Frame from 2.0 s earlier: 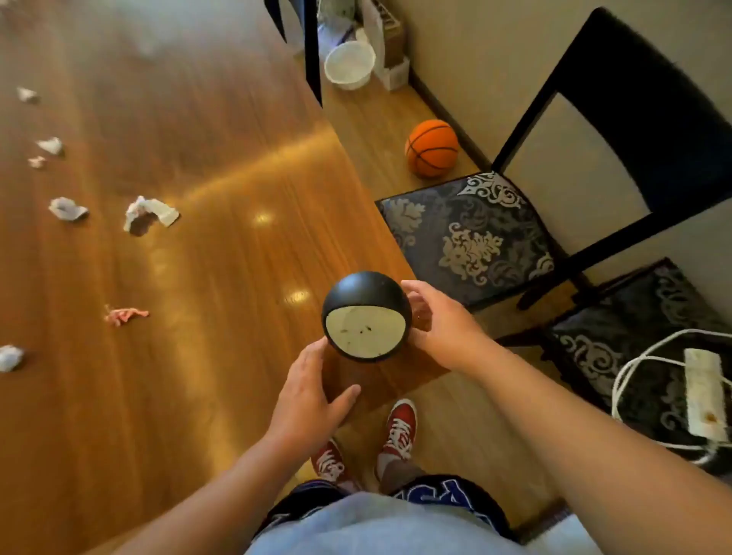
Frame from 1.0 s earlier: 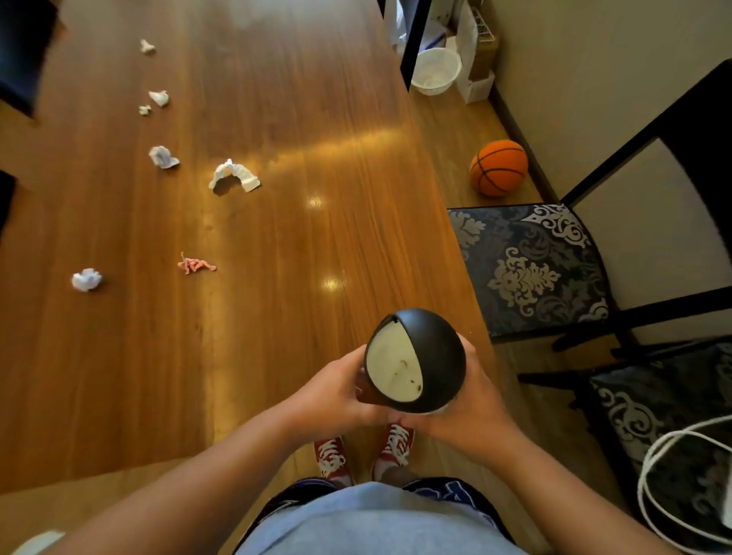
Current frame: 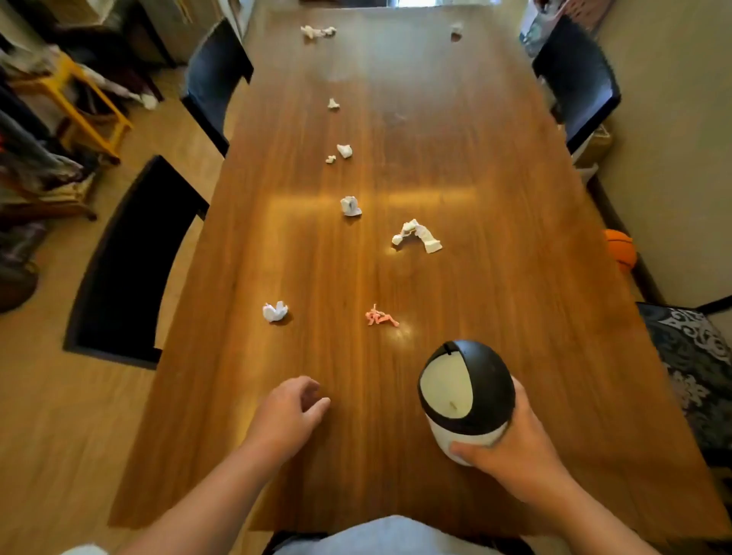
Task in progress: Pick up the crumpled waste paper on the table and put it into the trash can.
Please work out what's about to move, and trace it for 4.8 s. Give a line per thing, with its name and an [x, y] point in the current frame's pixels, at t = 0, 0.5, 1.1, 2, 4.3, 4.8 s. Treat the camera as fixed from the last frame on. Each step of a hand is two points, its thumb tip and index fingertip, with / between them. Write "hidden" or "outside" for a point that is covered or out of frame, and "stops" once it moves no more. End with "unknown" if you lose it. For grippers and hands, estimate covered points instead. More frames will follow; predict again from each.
small white trash can with black lid: [465, 399] [394, 385] [420, 417] [531, 455] [537, 387] [550, 402]
white crumpled paper ball: [274, 311] [270, 336] [264, 371] hidden hidden hidden
left hand: [330, 397]/[322, 385] [280, 327]/[285, 299] [272, 374]/[269, 367] [385, 406]/[382, 391] [437, 300]/[435, 296] [441, 239]/[412, 227]
right hand: [448, 454]/[487, 364] [359, 430]/[424, 358] [383, 461]/[447, 392] [485, 495]/[567, 434] [505, 422]/[562, 367] unknown

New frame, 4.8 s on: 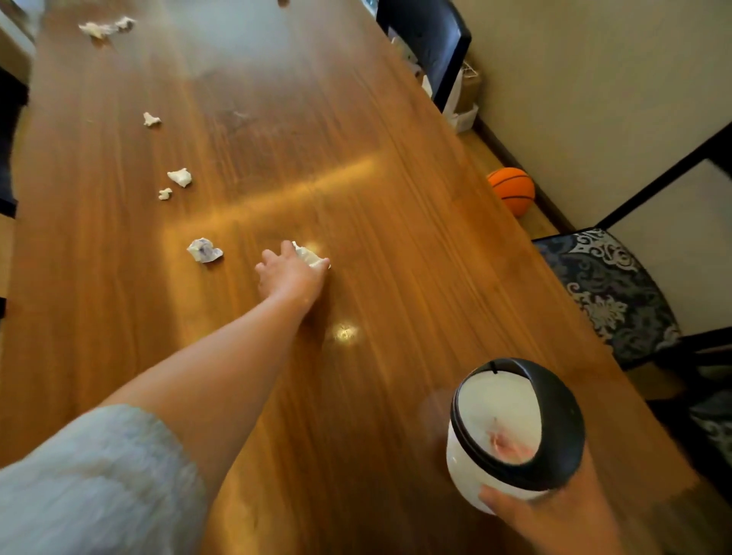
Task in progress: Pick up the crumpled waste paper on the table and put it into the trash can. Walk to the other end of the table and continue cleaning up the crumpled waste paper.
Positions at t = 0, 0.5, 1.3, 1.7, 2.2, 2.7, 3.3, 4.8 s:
small white trash can with black lid: [490, 448] [508, 449] outside outside outside outside outside outside
long crumpled white tissue: [308, 255] [311, 297] [114, 521] outside hidden hidden hidden hidden
left hand: [326, 258]/[290, 251] [305, 300]/[304, 298] [93, 516]/[102, 513] outside outside outside outside outside

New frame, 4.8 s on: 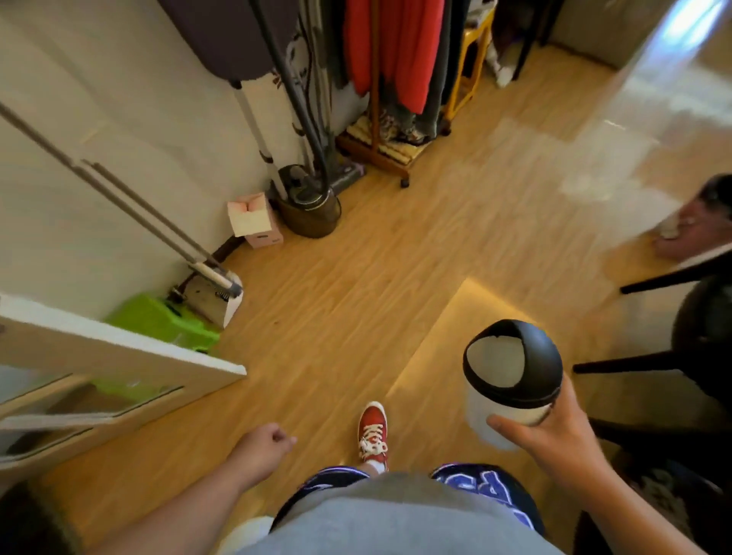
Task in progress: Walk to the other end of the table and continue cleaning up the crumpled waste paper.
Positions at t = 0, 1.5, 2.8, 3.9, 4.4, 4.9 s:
small white trash can with black lid: [511, 380] outside outside outside outside outside
left hand: [294, 440]/[284, 453] [546, 138]/[538, 137] outside outside outside outside
right hand: [492, 424]/[538, 352] [704, 150]/outside outside outside outside outside

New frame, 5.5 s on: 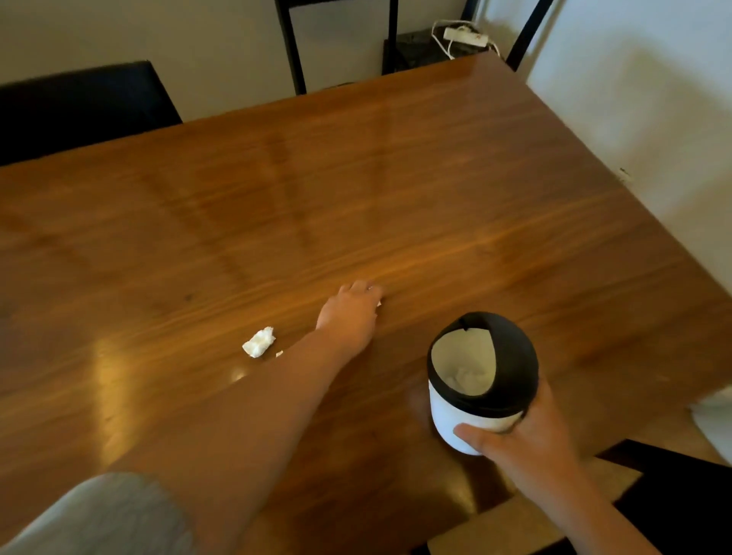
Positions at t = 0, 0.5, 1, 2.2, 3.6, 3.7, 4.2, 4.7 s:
small white trash can with black lid: [482, 381] [444, 393] [392, 410] [458, 409] [464, 410] [464, 409] [407, 420] [347, 505]
grayish-white crumpled paper ball: [376, 303] [265, 366] [244, 314] hidden hidden hidden hidden hidden
tiny white paper scrap: [279, 352] hidden hidden [292, 378] hidden hidden hidden hidden
crumpled white tissue wad: [258, 342] [258, 342] [258, 342] [258, 342] [274, 347] [275, 357] [58, 317] [232, 429]
left hand: [369, 312]/[380, 285] [277, 368]/[264, 346] [275, 336]/[228, 261] [294, 377]/[293, 377] [265, 351]/[269, 335] [263, 357]/[270, 352] [35, 309]/[28, 301] [263, 535]/[263, 462]
right hand: [454, 440]/[499, 351] [420, 457]/[469, 358] [371, 480]/[412, 372] [432, 472]/[486, 381] [438, 476]/[491, 379] [438, 475]/[490, 377] [384, 490]/[432, 382] outside/[380, 454]

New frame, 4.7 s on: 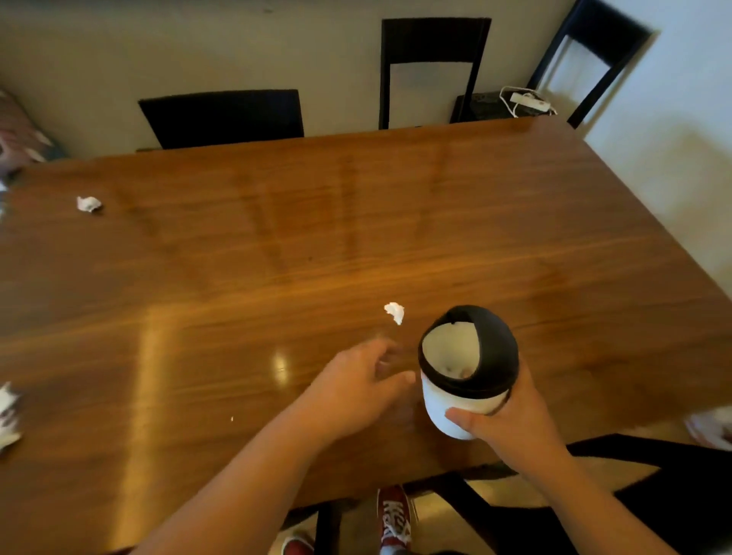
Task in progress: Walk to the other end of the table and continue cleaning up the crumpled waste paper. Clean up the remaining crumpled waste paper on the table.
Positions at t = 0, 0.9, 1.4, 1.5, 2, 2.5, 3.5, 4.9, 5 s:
small white trash can with black lid: [468, 370] [524, 399] [516, 378] [507, 375] [450, 460] outside hidden outside outside
crumpled white tissue wad: [395, 312] [399, 323] [345, 264] [452, 300] hidden hidden hidden hidden hidden
left hand: [415, 374]/[405, 343] [401, 323]/[390, 311] [360, 263]/[359, 261] [463, 312]/[458, 282] [277, 516]/[278, 492] outside outside outside outside
right hand: [446, 416]/[493, 341] [495, 450]/[555, 378] [488, 421]/[540, 353] [480, 418]/[528, 349] [416, 524]/[475, 424] outside unknown

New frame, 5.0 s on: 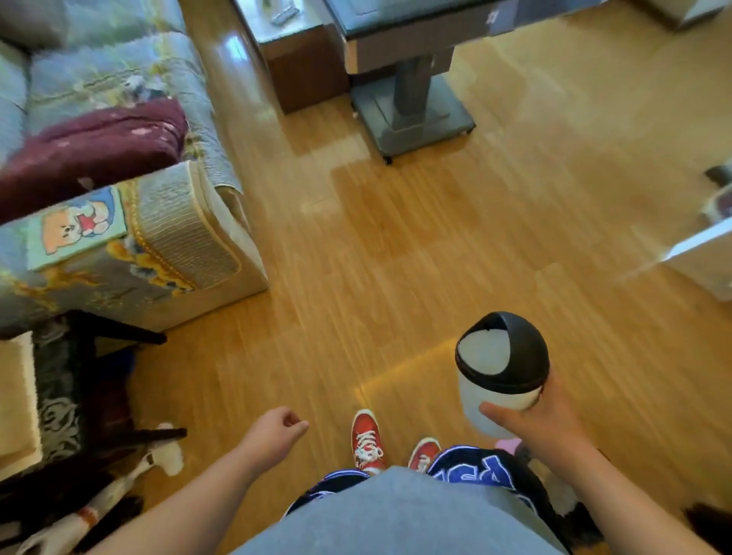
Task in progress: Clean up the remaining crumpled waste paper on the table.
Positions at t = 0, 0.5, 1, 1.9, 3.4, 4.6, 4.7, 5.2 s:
small white trash can with black lid: [501, 371] [658, 371] [724, 224] outside outside outside outside outside
left hand: [308, 422]/[299, 429] [485, 273]/[476, 278] [501, 221]/[490, 225] outside outside outside outside outside
right hand: [479, 412]/[518, 350] [621, 379]/[679, 369] [686, 237]/outside outside outside outside outside outside

